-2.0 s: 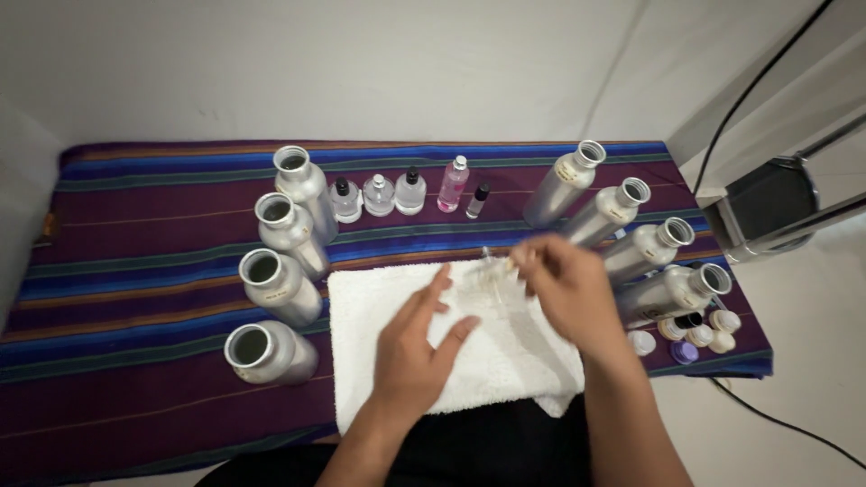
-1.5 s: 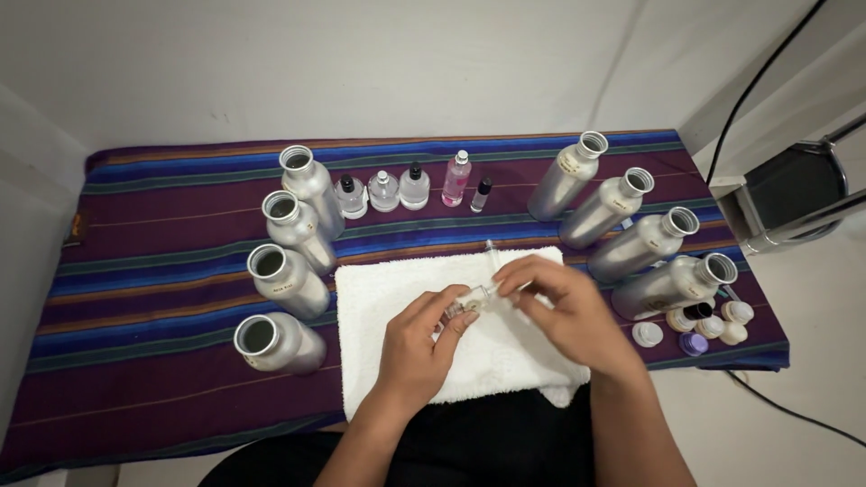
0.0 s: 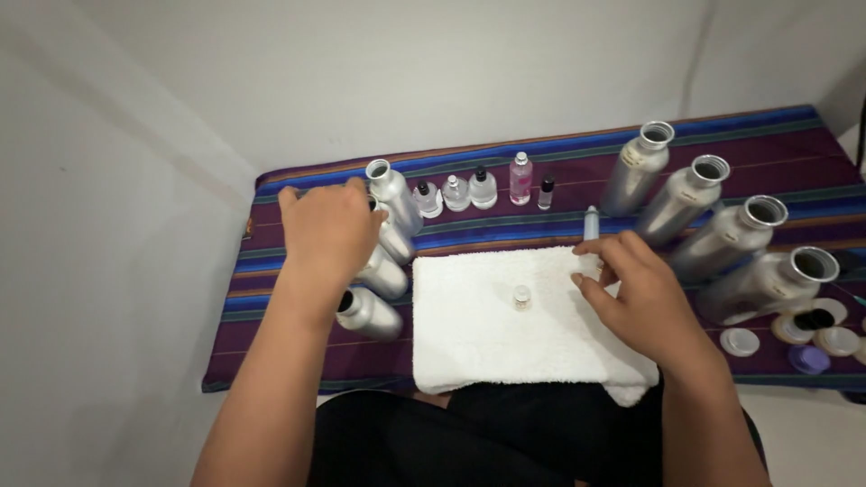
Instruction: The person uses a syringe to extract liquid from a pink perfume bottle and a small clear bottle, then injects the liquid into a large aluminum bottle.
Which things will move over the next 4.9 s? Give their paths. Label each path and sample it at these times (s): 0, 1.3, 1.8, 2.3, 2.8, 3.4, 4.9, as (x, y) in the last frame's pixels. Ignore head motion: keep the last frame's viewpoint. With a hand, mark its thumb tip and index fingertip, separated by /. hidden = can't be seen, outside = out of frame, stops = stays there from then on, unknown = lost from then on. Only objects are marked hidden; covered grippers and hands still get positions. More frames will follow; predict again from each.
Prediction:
clear plastic syringe: (591, 235) (598, 261) (530, 304) (499, 310) (499, 308) (504, 305) (614, 300)
aluminum bottle: (390, 237) (510, 333) (505, 325) (503, 334) (503, 334) (503, 334) (495, 322)
left hand: (381, 221)/(353, 211) (531, 337)/(512, 304) (494, 334)/(485, 288) (488, 308)/(509, 274) (495, 306)/(478, 304) (499, 313)/(477, 314) (513, 326)/(497, 309)
right hand: (584, 283)/(577, 252) (616, 270)/(631, 253) (555, 317)/(557, 297) (500, 321)/(506, 310) (503, 319)/(502, 311) (506, 307)/(508, 291) (733, 300)/(760, 292)

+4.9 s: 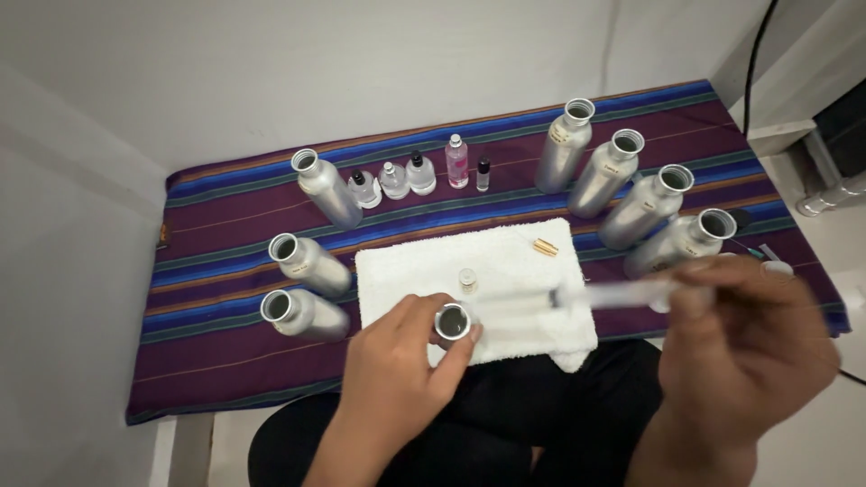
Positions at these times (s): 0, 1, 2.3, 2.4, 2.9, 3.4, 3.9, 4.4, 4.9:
clear plastic syringe: (568, 295) (590, 204) (553, 252) (566, 247) (566, 249) (563, 249) (562, 251) (561, 254) (558, 257)
aluminum bottle: (451, 327) (346, 232) (326, 218) stops
left hand: (470, 329)/(452, 312) (333, 204)/(301, 211) (490, 278)/(466, 223) (496, 293)/(463, 238) (468, 277)/(471, 251) (466, 279)/(470, 252) (466, 279)/(472, 254) stops
right hand: (678, 284)/(700, 272) (675, 216)/(687, 215) (691, 270)/(537, 236) (699, 280)/(550, 231) (707, 243)/(556, 236) (693, 227)/(551, 234) (685, 220)/(550, 239) (675, 216)/(553, 240) (662, 215)/(553, 242)

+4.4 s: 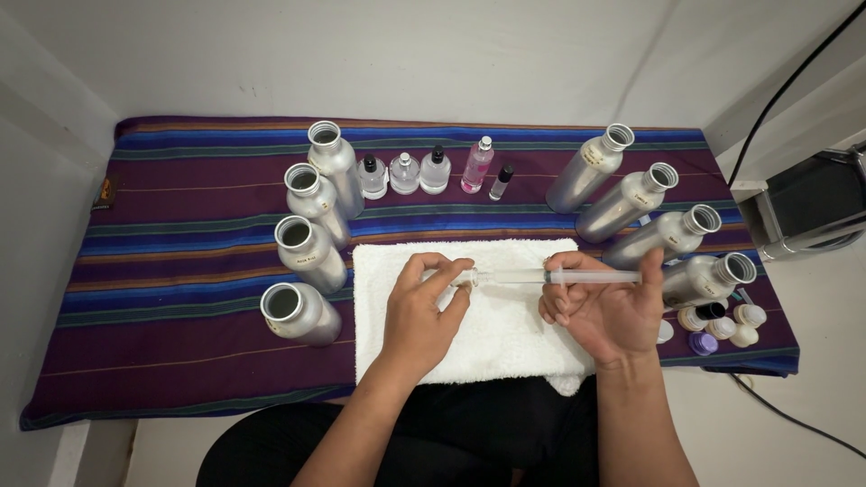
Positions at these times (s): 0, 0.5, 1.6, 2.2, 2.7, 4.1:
small clear glass vial: (459, 280) (458, 284) (459, 287) (460, 289) (460, 289) (469, 295)
clear plastic syringe: (556, 276) (551, 279) (540, 280) (537, 282) (535, 283) (513, 270)
left hand: (462, 292)/(471, 269) (462, 293)/(472, 269) (465, 295)/(474, 270) (466, 297)/(475, 273) (466, 298)/(476, 274) (481, 302)/(473, 277)
right hand: (669, 255)/(548, 261) (657, 252)/(548, 264) (627, 253)/(551, 269) (615, 255)/(553, 271) (603, 257)/(553, 274) (505, 310)/(501, 288)

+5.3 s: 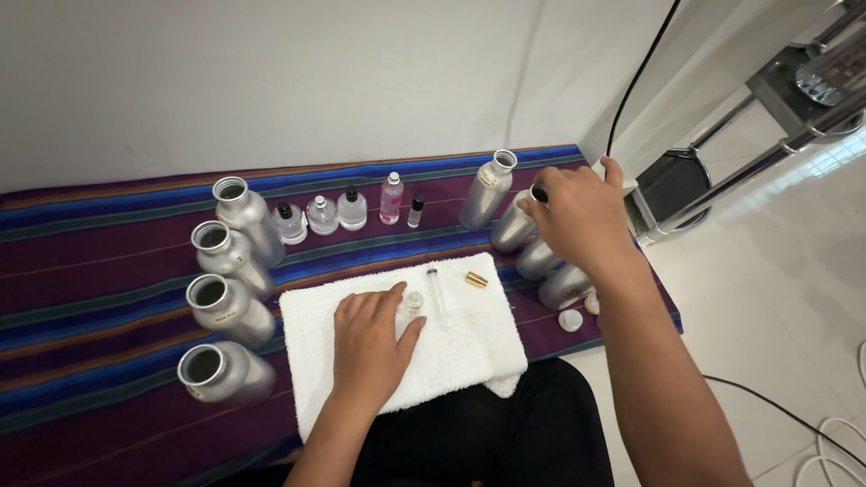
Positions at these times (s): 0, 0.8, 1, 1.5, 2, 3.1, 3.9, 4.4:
clear plastic syringe: (437, 292) (437, 292) (437, 292) (432, 277) (451, 282) (454, 328) (447, 332) (447, 326)
aluminum bottle: (516, 222) (463, 336) (446, 341) (433, 335) (435, 331) (436, 344) (434, 354) (434, 354)
left hand: (420, 320)/(403, 289) (483, 379)/(445, 313) (461, 364)/(436, 319) (454, 358)/(420, 315) (459, 358)/(415, 310) (436, 320)/(451, 281) (437, 324)/(415, 328) (438, 322)/(407, 330)
right hand: (529, 204)/(541, 188) (468, 336)/(474, 310) (461, 343)/(458, 302) (451, 326)/(437, 293) (462, 329)/(454, 304) (458, 331)/(458, 316) (446, 336)/(446, 322) (463, 320)/(460, 304)

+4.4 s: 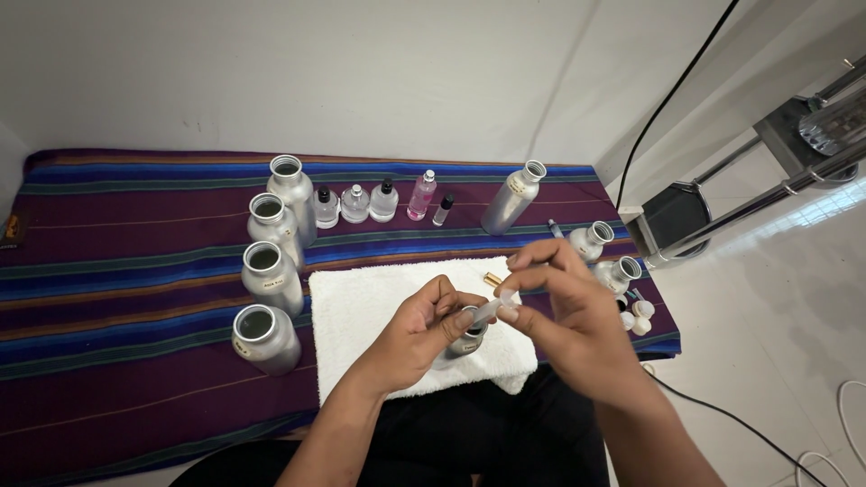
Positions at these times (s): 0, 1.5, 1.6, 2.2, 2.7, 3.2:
clear plastic syringe: (486, 313) (405, 283) (412, 285) (379, 271) (394, 267) (392, 272)
aluminum bottle: (463, 341) (452, 334) (452, 335) (556, 272) (543, 225) (539, 222)
left hand: (470, 312)/(439, 317) (440, 308)/(435, 288) (441, 307)/(437, 290) (409, 285)/(411, 275) (398, 280)/(408, 275) (395, 280)/(403, 275)
right hand: (500, 309)/(499, 294) (447, 340)/(458, 303) (449, 339)/(462, 308) (575, 267)/(582, 245) (558, 206)/(573, 190) (558, 210)/(577, 183)

